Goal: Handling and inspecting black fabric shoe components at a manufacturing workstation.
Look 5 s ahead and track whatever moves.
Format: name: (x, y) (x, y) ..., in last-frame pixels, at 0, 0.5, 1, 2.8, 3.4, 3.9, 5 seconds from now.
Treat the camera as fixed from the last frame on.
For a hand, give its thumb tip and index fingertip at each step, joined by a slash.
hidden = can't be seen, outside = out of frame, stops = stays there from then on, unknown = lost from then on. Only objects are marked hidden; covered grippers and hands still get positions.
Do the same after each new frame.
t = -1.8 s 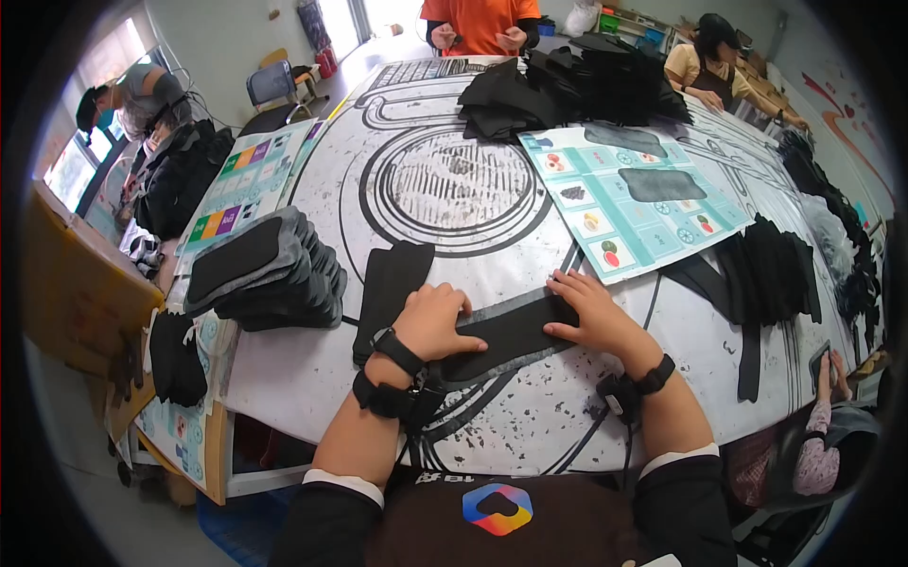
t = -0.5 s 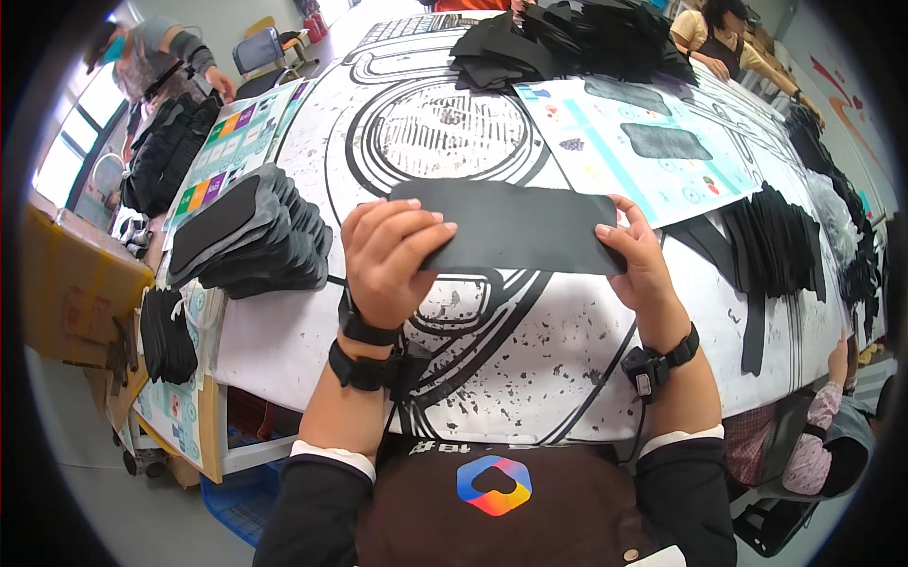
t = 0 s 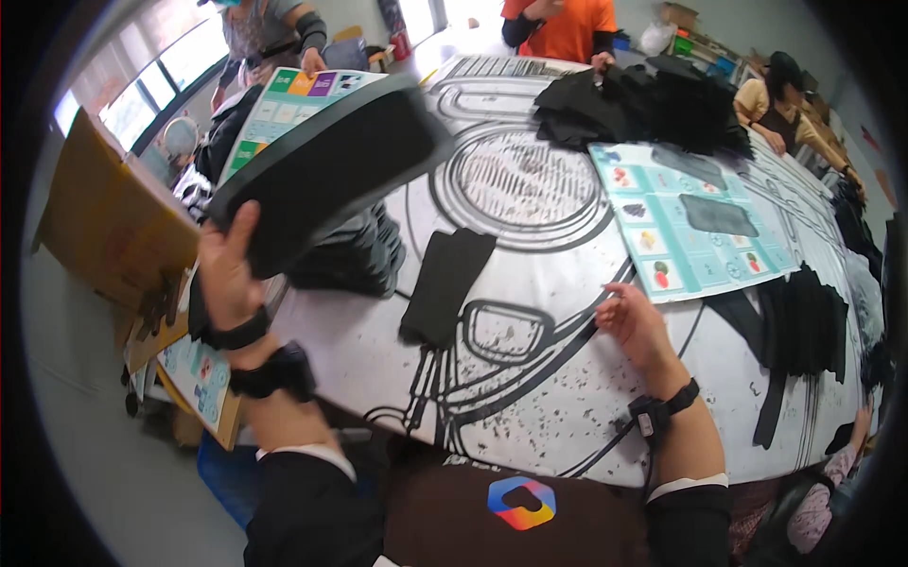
grey shoe panel with black fabric layer: (333, 167) (252, 164) (276, 170) (279, 180) stops
left hand: (250, 203)/(252, 187) (185, 173)/(201, 169) (210, 165)/(225, 162) (206, 169)/(226, 171) stops

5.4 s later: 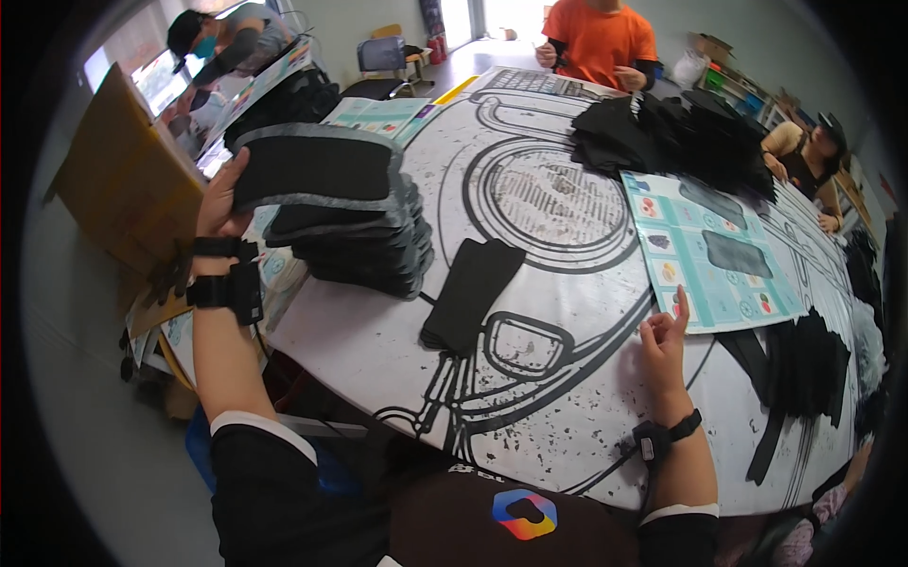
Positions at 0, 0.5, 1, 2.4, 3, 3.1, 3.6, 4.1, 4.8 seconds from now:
grey shoe panel with black fabric layer: (316, 167) (328, 189) (332, 206) (343, 206) stops
mottled grey shoe panel: (736, 255) (736, 255) (736, 255) (736, 255) (711, 272) (694, 314) (624, 371) (598, 380) (597, 389)
left hand: (244, 150)/(259, 152) (268, 170)/(279, 173) (282, 183)/(286, 189) (276, 271)/(271, 172) (379, 478)/(418, 364) (511, 428)/(547, 345) (545, 434)/(566, 413) (506, 441)/(531, 422) (494, 426)/(520, 418)
right hand: (645, 327)/(679, 288) (646, 327)/(679, 288) (645, 327)/(675, 290) (720, 279)/(740, 262) (696, 295)/(703, 285) (658, 347)/(669, 330) (574, 433)/(597, 381) (665, 408)/(677, 367) (704, 324)/(717, 281)

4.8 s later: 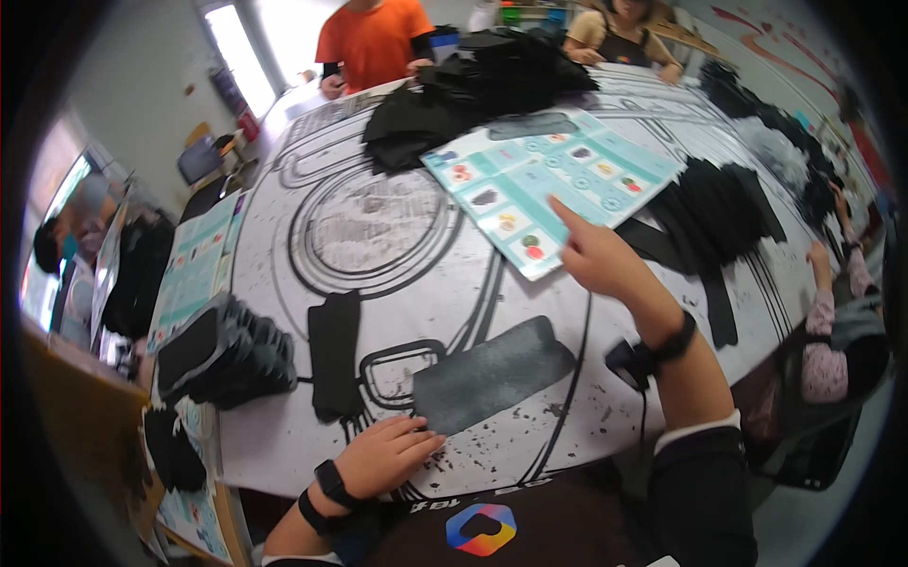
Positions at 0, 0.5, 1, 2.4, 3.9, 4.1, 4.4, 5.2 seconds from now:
mottled grey shoe panel: (492, 374) (488, 384) (471, 391) stops
teal fruit poster sheet: (549, 181) (558, 186) (553, 179) (577, 129) (176, 252) (94, 310) (110, 273) (121, 316)
left hand: (422, 458)/(439, 440) (415, 461)/(430, 451) (405, 460)/(423, 450) (317, 455)/(312, 431) (237, 432)/(222, 406) (131, 396)/(120, 372) (118, 365)/(114, 346) (114, 355)/(114, 340)
right hand: (563, 252)/(556, 202) (593, 241)/(630, 220) (577, 223)/(586, 211) (602, 197)/(617, 182) (725, 216)/(709, 189) (671, 235)/(669, 219) (683, 219)/(676, 234) (653, 327)/(648, 299)

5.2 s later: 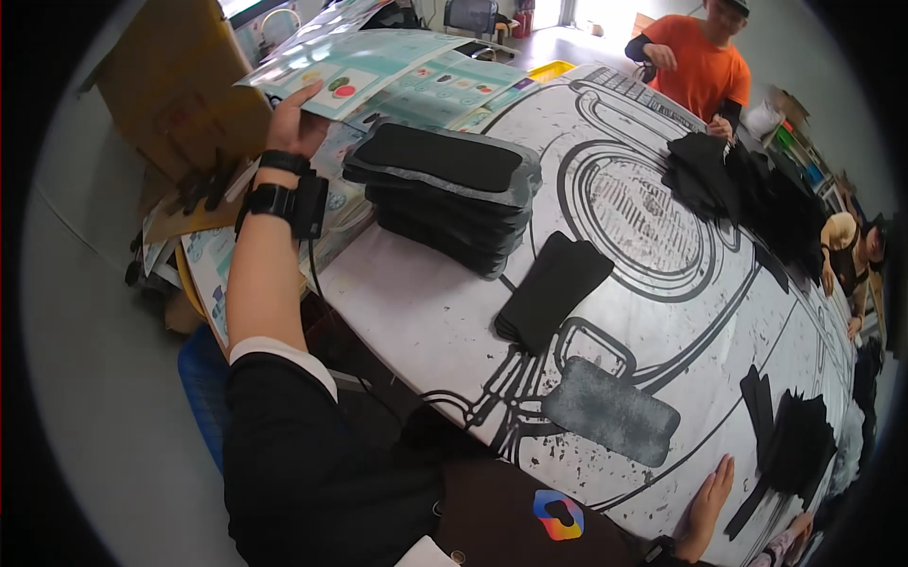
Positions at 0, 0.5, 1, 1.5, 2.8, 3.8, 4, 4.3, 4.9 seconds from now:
teal fruit poster sheet: (355, 64) (423, 85) (423, 85) (473, 98) stops
black fabric strip: (553, 291) (553, 291) (553, 291) (553, 291) (553, 291) (557, 281) (554, 279) (556, 282) (581, 261)
left hand: (319, 84)/(328, 73) (361, 122)/(363, 121) (335, 118)/(336, 110) (307, 76)/(320, 68) (533, 351)/(544, 318) (502, 324)/(523, 303) (501, 314)/(517, 298) (489, 296)/(502, 285) (484, 244)/(473, 209)
right hand: (713, 478)/(727, 458) (709, 481)/(723, 461) (702, 479)/(718, 460) (702, 479)/(719, 460) (671, 440)/(668, 433) (677, 425)/(673, 420) (678, 425)/(675, 418) (684, 422)/(681, 415) (693, 420)/(692, 409)

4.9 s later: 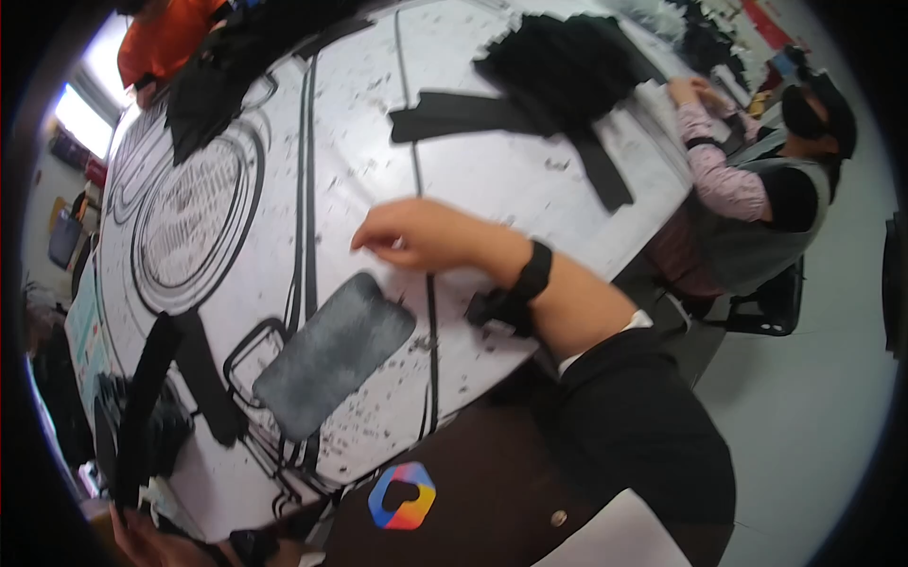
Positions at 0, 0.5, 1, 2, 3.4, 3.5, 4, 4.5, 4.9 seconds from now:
black fabric strip: (140, 404) (139, 403) (152, 410) (164, 415) (200, 415) (224, 411) (295, 393) (280, 400) (278, 360)
left hand: (127, 512)/(113, 507) (129, 516)/(114, 504) (129, 501)/(120, 502) (145, 503)/(133, 500) (178, 489)/(161, 483) (214, 479)/(200, 479) (301, 470)/(291, 468) (260, 466)/(233, 465) (268, 451)/(194, 425)
right hand: (376, 251)/(361, 248) (377, 244)/(363, 245) (376, 249)/(363, 248) (374, 251)/(359, 250) (362, 247)/(333, 246) (337, 286)/(312, 310) (345, 328)/(322, 337) (367, 375)/(309, 320) (353, 335)/(335, 340)

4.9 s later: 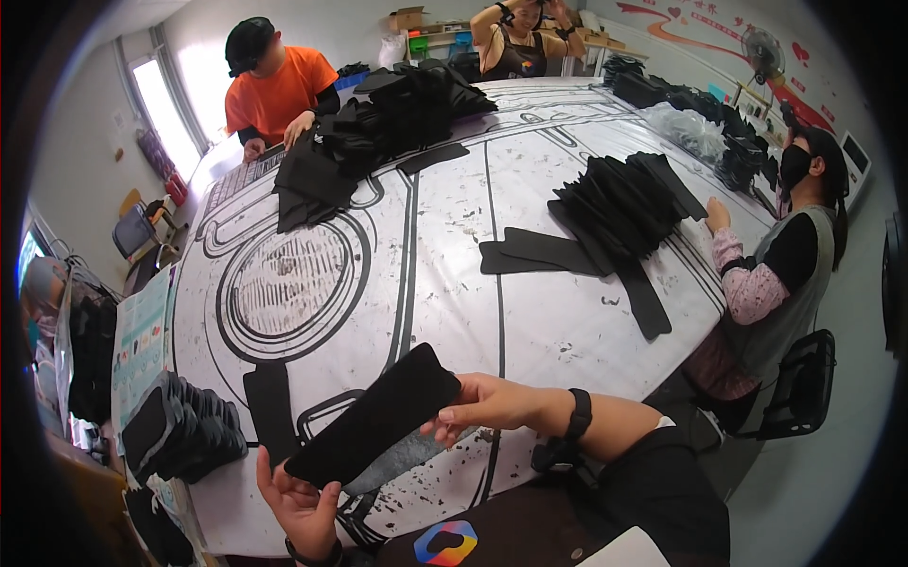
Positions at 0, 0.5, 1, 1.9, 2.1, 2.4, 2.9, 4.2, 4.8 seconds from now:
black fabric strip: (375, 420) (373, 417) (370, 421) (388, 467) (384, 443) (389, 453) (370, 408) (374, 452) (362, 401)
left hand: (333, 489)/(271, 448) (327, 474)/(317, 465) (321, 480)/(314, 472) (318, 496)/(306, 484) (315, 494)/(302, 481) (317, 494)/(304, 482) (323, 467)/(317, 455) (288, 453)/(287, 435) (315, 455)/(309, 438)
right hand: (443, 414)/(423, 416) (439, 393)/(432, 394) (441, 391)/(436, 394) (453, 397)/(436, 392) (457, 397)/(441, 393) (464, 400)/(448, 405) (462, 344)/(445, 309) (443, 452)/(416, 430) (428, 391)/(440, 393)

